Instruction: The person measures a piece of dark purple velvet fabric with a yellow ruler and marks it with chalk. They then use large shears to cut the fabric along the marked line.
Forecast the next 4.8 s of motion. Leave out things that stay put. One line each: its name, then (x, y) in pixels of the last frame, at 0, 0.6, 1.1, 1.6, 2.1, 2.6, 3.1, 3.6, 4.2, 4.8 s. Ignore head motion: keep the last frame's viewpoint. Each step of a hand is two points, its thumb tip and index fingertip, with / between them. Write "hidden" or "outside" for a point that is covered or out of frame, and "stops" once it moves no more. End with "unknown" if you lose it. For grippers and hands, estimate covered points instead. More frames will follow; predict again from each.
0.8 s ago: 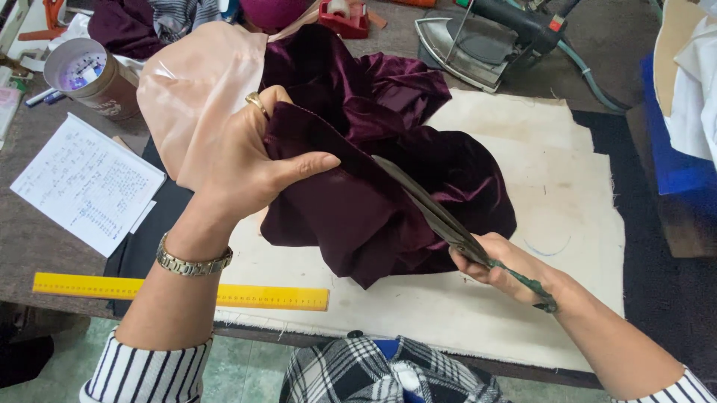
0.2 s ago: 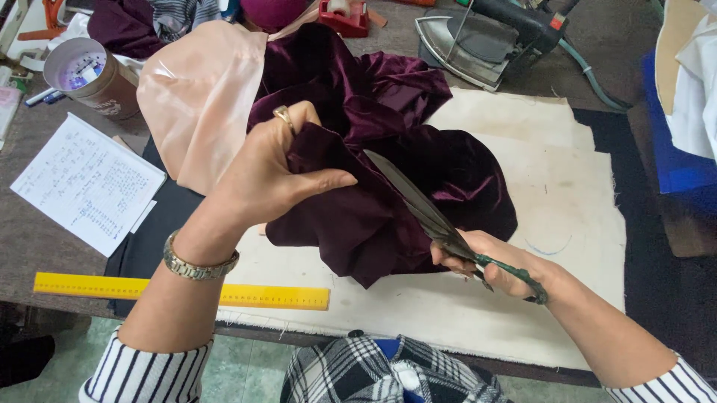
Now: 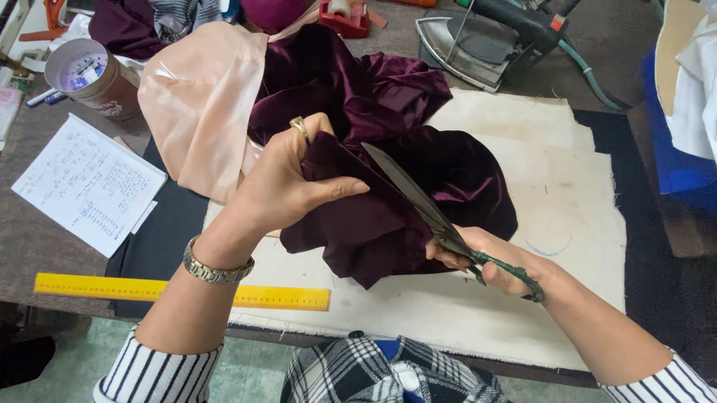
dark purple velvet fabric: (379, 174) (378, 174) (379, 174) (384, 172) (380, 172) (382, 173) (378, 173) (352, 171) (313, 169) (251, 74)
large green-handled shears: (451, 236) (459, 244) (475, 245) (469, 252) (457, 245) (455, 241) (461, 248) (452, 227) (401, 180) hidden
left hand: (369, 186)/(336, 159) (331, 181)/(323, 178) (312, 151)/(330, 133) (363, 176)/(344, 155) (357, 183)/(333, 157) (371, 185)/(343, 165) (341, 182)/(332, 186) (266, 159)/(274, 172) (241, 117)/(240, 130) outside
right hand: (493, 267)/(428, 263) (496, 276)/(458, 277) (504, 279)/(467, 278) (512, 285)/(452, 280) (499, 278)/(441, 274) (500, 274)/(439, 271) (490, 283)/(455, 277) (452, 249)/(450, 255) (393, 210)/(411, 187) outside

